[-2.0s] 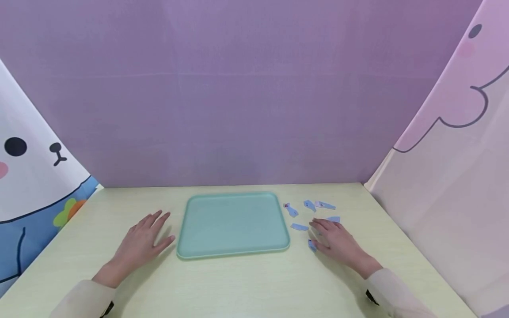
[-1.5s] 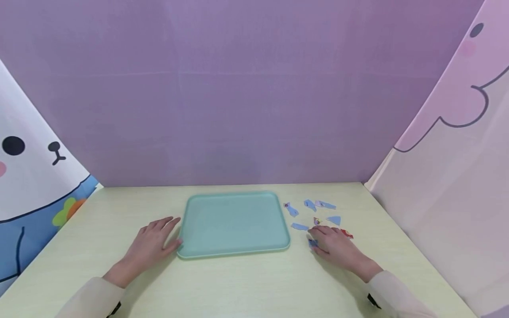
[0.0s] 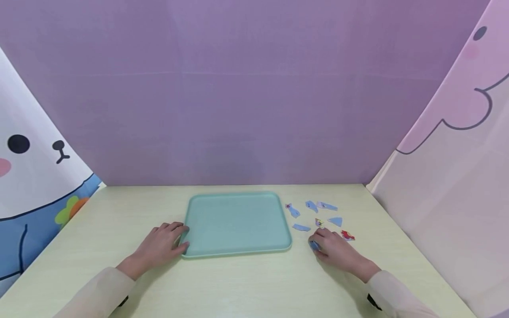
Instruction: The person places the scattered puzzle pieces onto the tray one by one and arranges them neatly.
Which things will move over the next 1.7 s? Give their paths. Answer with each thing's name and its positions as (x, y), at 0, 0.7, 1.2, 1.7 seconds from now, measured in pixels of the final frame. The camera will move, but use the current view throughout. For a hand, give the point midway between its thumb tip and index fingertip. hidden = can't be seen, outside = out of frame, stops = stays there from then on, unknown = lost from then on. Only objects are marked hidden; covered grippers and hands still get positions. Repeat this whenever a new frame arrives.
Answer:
small blue puzzle piece: (314, 246) (313, 244) (307, 236) (294, 231)
right hand: (311, 248) (311, 246) (303, 238) (289, 233)

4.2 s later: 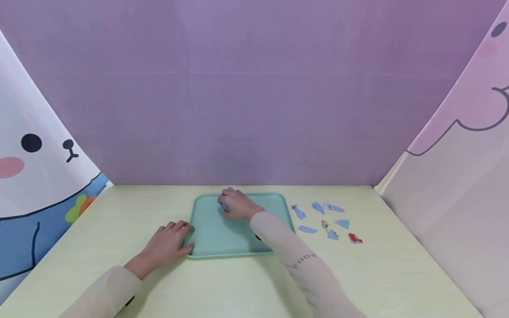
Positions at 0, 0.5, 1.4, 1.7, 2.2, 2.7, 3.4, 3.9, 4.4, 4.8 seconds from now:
small blue puzzle piece: (224, 207) (217, 206) stops
right hand: (219, 208) (212, 208) (207, 207) (207, 205) (212, 207) (217, 210) (234, 216) (249, 221) (268, 221) (282, 224)

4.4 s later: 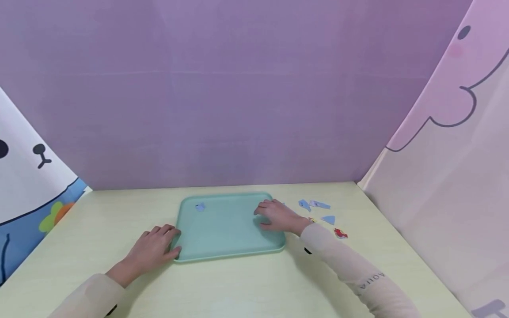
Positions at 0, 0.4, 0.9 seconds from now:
right hand: (255, 221) (269, 223) (285, 227)

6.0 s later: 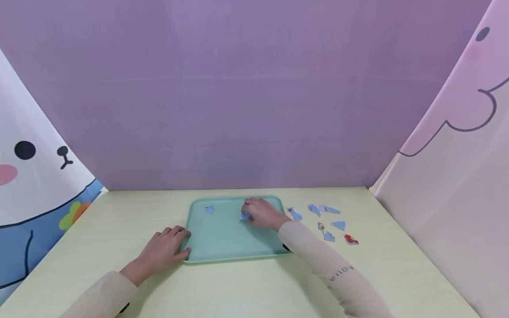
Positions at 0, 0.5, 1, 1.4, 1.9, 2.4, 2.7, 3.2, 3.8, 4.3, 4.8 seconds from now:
long plain blue puzzle piece: (247, 217) (238, 212) (232, 209) stops
right hand: (243, 217) (234, 213) (229, 210) (226, 209) (224, 208) (225, 208) (228, 208) (235, 208) (250, 209) (266, 208) (282, 208)

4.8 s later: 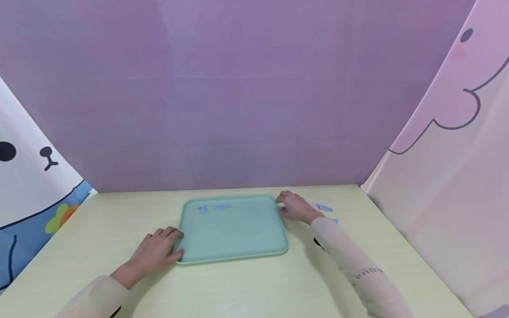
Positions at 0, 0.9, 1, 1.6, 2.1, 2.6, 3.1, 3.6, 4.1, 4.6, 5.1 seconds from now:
blue puzzle piece with red tip: hidden (289, 213) (289, 213) (289, 213) (289, 212) (290, 212) (289, 209) (280, 206) (268, 208) (257, 209) (250, 207)
right hand: (276, 208) (285, 215) (285, 215) (286, 216) (286, 216) (287, 216) (286, 212) (279, 209) (267, 211) (257, 212) (250, 210)

